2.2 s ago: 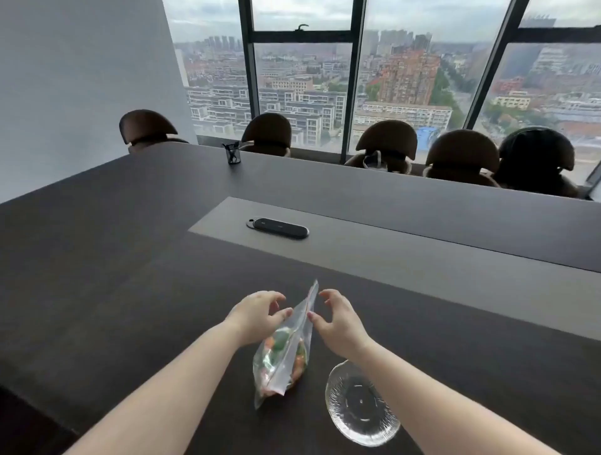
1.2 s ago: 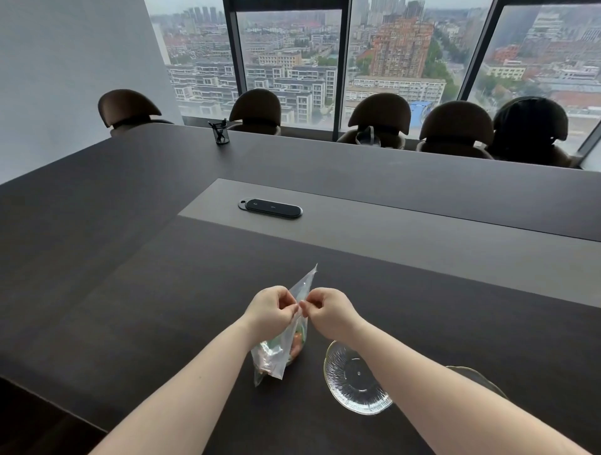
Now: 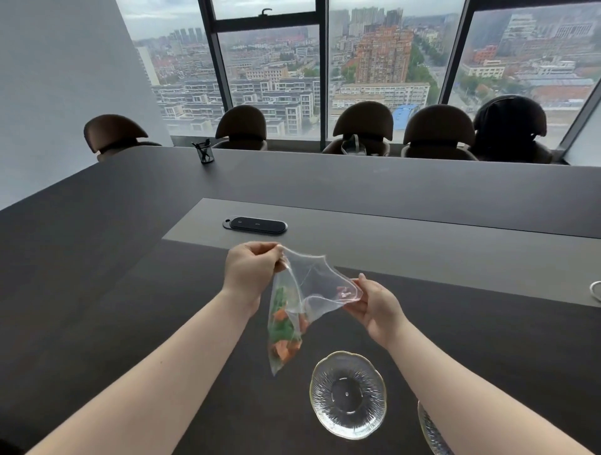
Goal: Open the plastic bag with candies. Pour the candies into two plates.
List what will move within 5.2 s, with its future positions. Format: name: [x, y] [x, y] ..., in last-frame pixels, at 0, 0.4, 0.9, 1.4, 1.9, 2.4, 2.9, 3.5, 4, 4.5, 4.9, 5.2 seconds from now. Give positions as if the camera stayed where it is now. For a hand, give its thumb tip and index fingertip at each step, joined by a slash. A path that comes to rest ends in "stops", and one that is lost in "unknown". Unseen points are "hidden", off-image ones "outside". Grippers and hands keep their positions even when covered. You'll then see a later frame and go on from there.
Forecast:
clear plastic zip bag: [300, 300] [342, 287] [355, 308] [375, 355] [380, 365] [376, 363] [380, 348] [388, 338] [394, 349] [417, 346] [487, 357] [529, 381]
left hand: [280, 249]/[283, 249] [319, 214]/[322, 212] [307, 270]/[307, 267] [322, 350]/[321, 350] [332, 331]/[335, 343] [328, 367]/[331, 359] [338, 358]/[337, 360] [339, 346]/[340, 347] [338, 334]/[340, 337] [359, 320]/[360, 324] [423, 321]/[420, 325] [455, 348]/[453, 350]
right hand: [358, 278]/[346, 283] [364, 305]/[339, 312] [408, 308]/[377, 314] [413, 333]/[421, 333] [412, 335]/[421, 330] [399, 321]/[411, 316] [398, 308]/[412, 304] [415, 301]/[432, 297] [433, 315]/[446, 314] [468, 317]/[479, 316] [551, 337]/[565, 336] [597, 365]/outside

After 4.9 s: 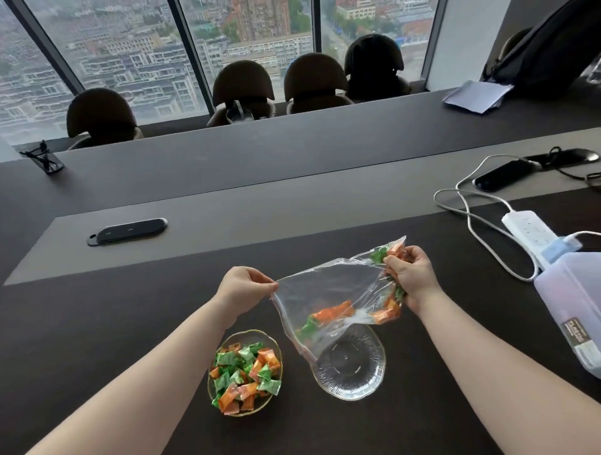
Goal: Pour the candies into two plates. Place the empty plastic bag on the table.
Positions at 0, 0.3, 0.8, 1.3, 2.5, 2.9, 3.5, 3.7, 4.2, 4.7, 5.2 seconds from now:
clear plastic zip bag: [336, 296] [365, 302] [366, 309] [359, 321] [353, 315] [350, 312] [350, 309] [347, 304] [334, 297] [224, 297] [161, 342]
left hand: [278, 284]/[276, 288] [313, 297]/[311, 300] [321, 330]/[323, 335] [330, 322]/[324, 316] [342, 280]/[337, 279] [330, 288]/[322, 280] [319, 291]/[310, 285] [311, 287]/[302, 283] [284, 281]/[282, 277] [130, 252]/[134, 260] [82, 276]/[81, 284]
right hand: [385, 258]/[393, 253] [418, 268]/[429, 263] [390, 268]/[408, 259] [369, 284]/[381, 260] [400, 316]/[395, 293] [408, 300]/[397, 284] [401, 278]/[407, 272] [395, 274]/[403, 269] [378, 261]/[387, 257] [226, 245]/[228, 242] [148, 270]/[149, 270]

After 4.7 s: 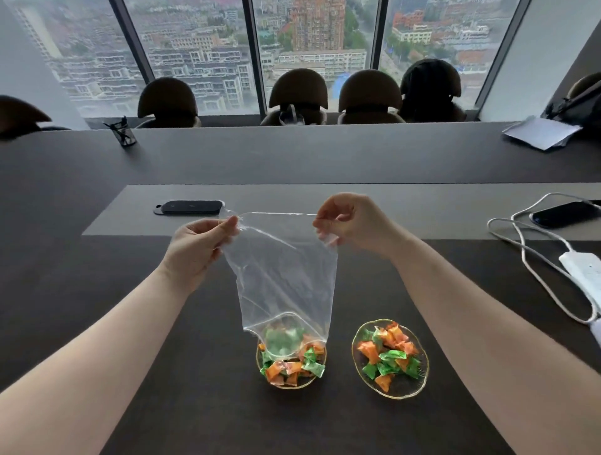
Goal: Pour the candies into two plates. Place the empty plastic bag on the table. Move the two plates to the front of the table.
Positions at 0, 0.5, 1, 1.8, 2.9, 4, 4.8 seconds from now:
clear plastic zip bag: [285, 277] [214, 311] [222, 335] [201, 299] stops
gold-rimmed glass plate: [291, 355] [291, 355] [291, 355] [291, 355] [305, 339] [347, 215] [343, 207]
gold-rimmed glass plate: [390, 359] [390, 359] [390, 359] [390, 359] [389, 341] [415, 214] [404, 208]
left hand: [237, 217]/[237, 224] [171, 234]/[168, 241] [182, 257]/[180, 258] [238, 297]/[240, 294] [271, 347]/[278, 339] [330, 228]/[328, 224] [330, 221]/[328, 218]
right hand: [316, 225]/[321, 222] [225, 240]/[227, 239] [232, 256]/[234, 255] [316, 291]/[317, 288] [423, 343]/[417, 341] [431, 230]/[431, 226] [418, 219]/[419, 222]

